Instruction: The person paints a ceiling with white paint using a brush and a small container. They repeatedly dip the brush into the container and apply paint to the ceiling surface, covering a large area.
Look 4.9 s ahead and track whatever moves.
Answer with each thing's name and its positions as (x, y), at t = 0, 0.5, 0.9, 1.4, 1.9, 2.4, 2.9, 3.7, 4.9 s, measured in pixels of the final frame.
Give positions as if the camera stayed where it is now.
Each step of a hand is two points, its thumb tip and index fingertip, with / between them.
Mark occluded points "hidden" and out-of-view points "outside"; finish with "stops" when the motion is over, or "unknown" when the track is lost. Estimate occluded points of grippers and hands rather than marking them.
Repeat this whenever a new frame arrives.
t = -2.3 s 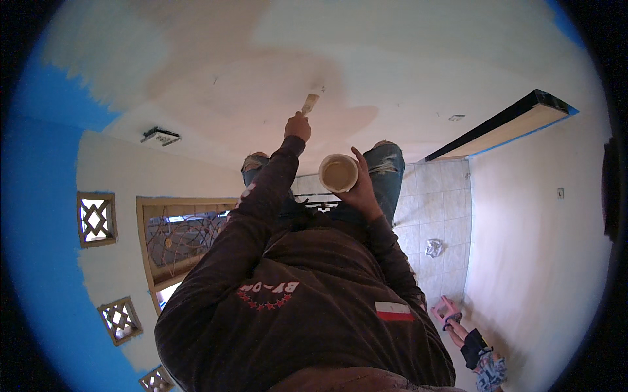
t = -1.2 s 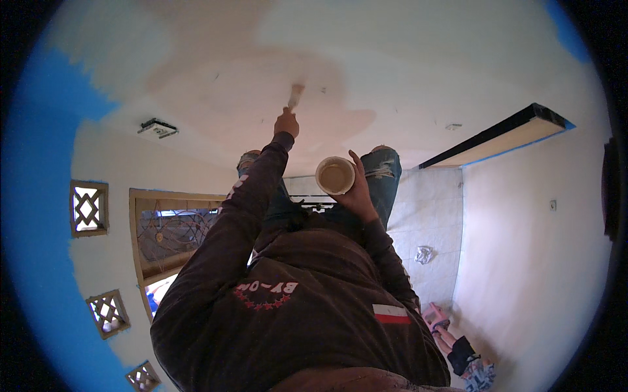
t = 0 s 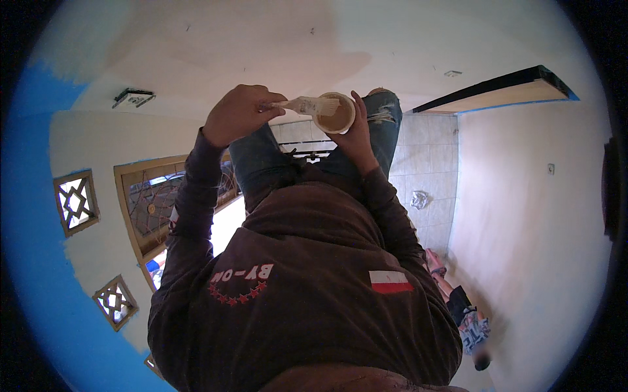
small paint brush: (302, 105) (323, 103) (327, 106) (330, 110) (324, 106) (317, 107) (312, 108) stops
left hand: (282, 111)/(282, 100) (308, 107)/(309, 103) (328, 109)/(330, 103) (321, 114)/(325, 106) (318, 110)/(316, 101) (309, 106)/(304, 97) (298, 105)/(294, 98) (292, 109)/(288, 101) (299, 106)/(296, 99)

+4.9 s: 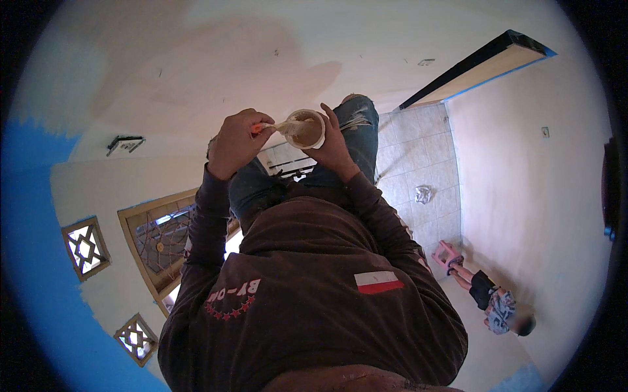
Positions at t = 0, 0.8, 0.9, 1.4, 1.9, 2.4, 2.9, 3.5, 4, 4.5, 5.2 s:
small paint brush: (283, 127) (280, 129) (279, 131) (284, 132) (287, 134) (286, 138) (284, 140) (283, 138) (284, 141) stops
left hand: (272, 129)/(269, 123) (269, 130)/(265, 124) (270, 131)/(266, 124) (277, 133)/(273, 128) (282, 134)/(278, 130) (274, 143)/(270, 140) (270, 151)/(267, 148) (266, 151)/(263, 153) (269, 151)/(266, 156) (270, 155)/(269, 158) (272, 157)/(271, 160)
right hand: (301, 146)/(311, 113) (301, 146)/(311, 114) (299, 145)/(310, 115) (302, 144)/(318, 109) (303, 146)/(323, 105) (306, 146)/(320, 108) (305, 146)/(316, 110) (306, 146)/(318, 108) (306, 146)/(322, 107) stops

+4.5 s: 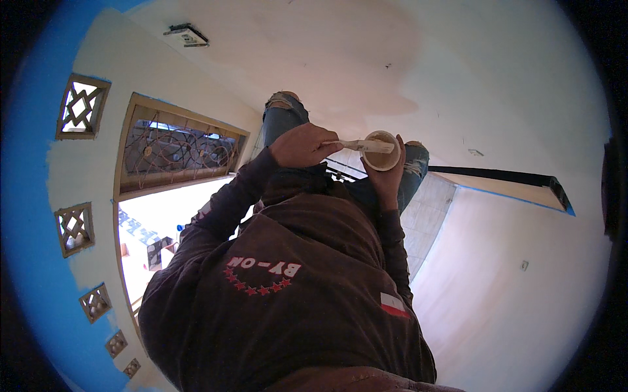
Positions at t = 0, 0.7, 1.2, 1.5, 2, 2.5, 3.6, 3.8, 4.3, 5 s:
small paint brush: (359, 145) (360, 146) (357, 148) (358, 150) (354, 147) (356, 148) (346, 140) (345, 140) (340, 137) (339, 141)
white plastic paint cup: (381, 151) (381, 151) (380, 152) (382, 153) (382, 152) (381, 153) (374, 148) (372, 147) stops
left hand: (340, 147)/(332, 148) (341, 149)/(333, 150) (340, 150)/(331, 151) (338, 152)/(332, 152) (336, 150)/(329, 151) (335, 151)/(330, 151) (324, 148)/(320, 149) (322, 147)/(318, 146) (319, 144)/(315, 144) (317, 145)/(314, 146)
right hand: (362, 157)/(401, 136) (362, 158)/(399, 136) (362, 158)/(400, 136) (362, 158)/(399, 137) (362, 158)/(401, 136) (360, 160)/(397, 136) (353, 158)/(388, 131) (352, 156)/(387, 128) (350, 153)/(385, 124) (349, 155)/(378, 125)

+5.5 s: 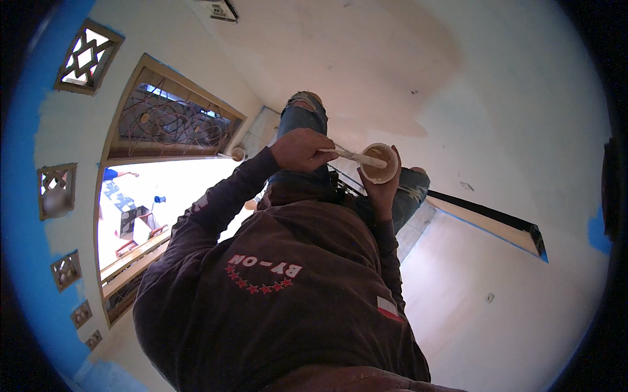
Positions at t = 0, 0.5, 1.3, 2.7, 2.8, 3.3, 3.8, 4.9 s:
small paint brush: (354, 157) (349, 140) (329, 92) (336, 101) (323, 82) (308, 48) (300, 34) (295, 35)
white plastic paint cup: (379, 164) (377, 161) (360, 114) (371, 127) (376, 135) (396, 169) (388, 173) (389, 183)
left hand: (333, 156)/(328, 154) (328, 140)/(326, 141) (308, 99)/(311, 104) (318, 104)/(317, 107) (304, 90)/(301, 92) (298, 54)/(292, 53) (286, 41)/(279, 43) (306, 53)/(303, 54)
right hand: (358, 168)/(396, 147) (357, 166)/(393, 145) (344, 125)/(369, 106) (354, 138)/(380, 119) (360, 143)/(384, 127) (376, 171)/(404, 161) (370, 175)/(396, 164) (370, 187)/(397, 175)

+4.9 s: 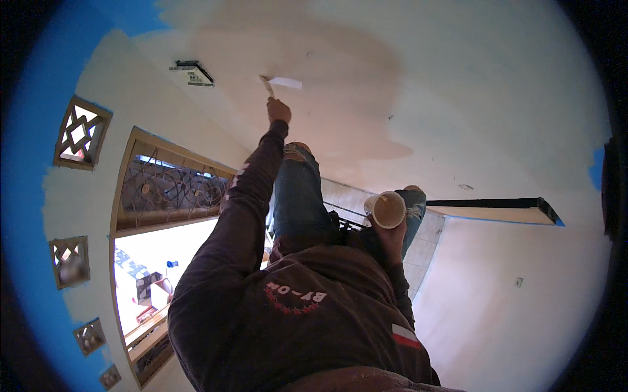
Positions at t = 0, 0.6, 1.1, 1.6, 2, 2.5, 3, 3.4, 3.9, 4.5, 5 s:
small paint brush: (268, 87) (331, 103) (276, 103) (323, 98) (369, 119) (329, 103) (260, 88) (229, 90) (273, 84) (359, 108) (264, 69)
left hand: (281, 103)/(279, 104) (336, 123)/(330, 119) (289, 120)/(283, 115) (335, 123)/(329, 123) (370, 142)/(365, 135) (316, 109)/(313, 107) (251, 101)/(247, 101) (229, 103)/(226, 105) (283, 98)/(280, 99) (350, 125)/(346, 121) (255, 80)/(250, 83)

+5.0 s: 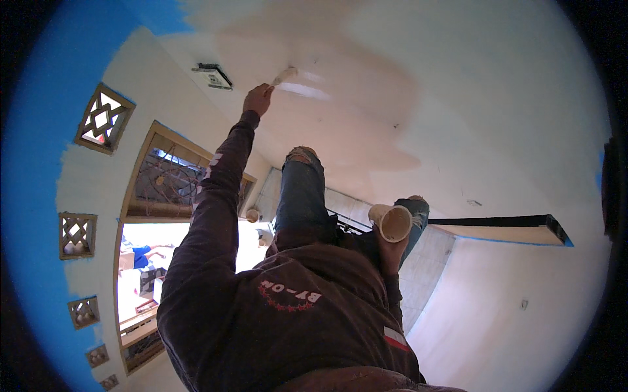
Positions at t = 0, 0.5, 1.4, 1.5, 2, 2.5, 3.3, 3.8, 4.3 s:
small paint brush: (282, 77) (254, 78) (327, 95) (324, 93) (238, 76) (297, 65) (319, 64) (294, 58) (235, 56)
left hand: (273, 87)/(268, 89) (260, 89)/(257, 93) (315, 107)/(311, 106) (312, 103)/(309, 103) (244, 86)/(243, 89) (298, 82)/(294, 83) (305, 70)/(300, 68) (283, 67)/(276, 70) (237, 67)/(233, 72)

